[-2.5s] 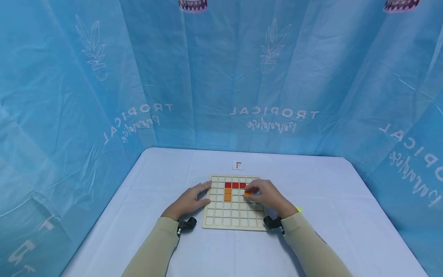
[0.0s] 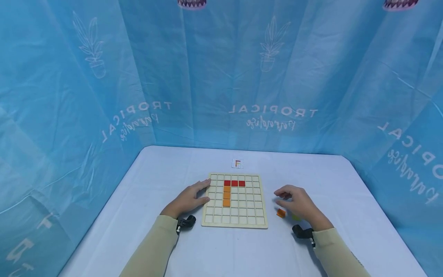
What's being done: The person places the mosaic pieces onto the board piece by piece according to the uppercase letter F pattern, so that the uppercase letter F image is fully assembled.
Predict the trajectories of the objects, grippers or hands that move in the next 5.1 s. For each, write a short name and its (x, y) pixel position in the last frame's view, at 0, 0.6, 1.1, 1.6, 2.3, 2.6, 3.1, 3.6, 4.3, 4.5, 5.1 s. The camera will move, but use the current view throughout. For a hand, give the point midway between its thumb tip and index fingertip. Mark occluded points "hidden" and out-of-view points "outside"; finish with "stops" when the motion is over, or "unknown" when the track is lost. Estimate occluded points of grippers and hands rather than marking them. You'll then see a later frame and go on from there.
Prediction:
orange square mosaic tile: (281, 214) (281, 213) (280, 211) (274, 203) (243, 198) (230, 204) (226, 209) stops
right hand: (269, 198) (271, 213) (271, 211) (265, 202) (235, 199) (221, 206) (216, 211) (217, 210) (272, 197) (285, 201) (289, 206)

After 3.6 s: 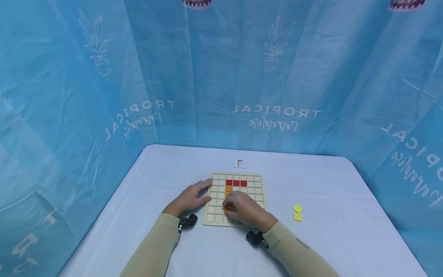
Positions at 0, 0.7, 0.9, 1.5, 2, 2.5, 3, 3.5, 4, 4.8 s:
yellow square mosaic tile: (298, 209) (298, 209) (298, 209) (299, 208) (299, 208) (293, 202) (265, 195) (241, 195) (235, 196) (236, 196)
right hand: (219, 209) (274, 198) (287, 202) (291, 207) (291, 207) (286, 201) (257, 193) (234, 194) (229, 195) (265, 194)

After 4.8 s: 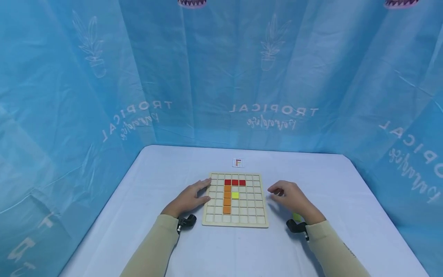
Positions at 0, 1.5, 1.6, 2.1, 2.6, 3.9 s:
yellow square mosaic tile: (297, 216) (285, 205) (282, 202) (264, 195) (249, 193) (242, 195)
right hand: (264, 193) (275, 204) (272, 201) (254, 193) (240, 192) (236, 194)

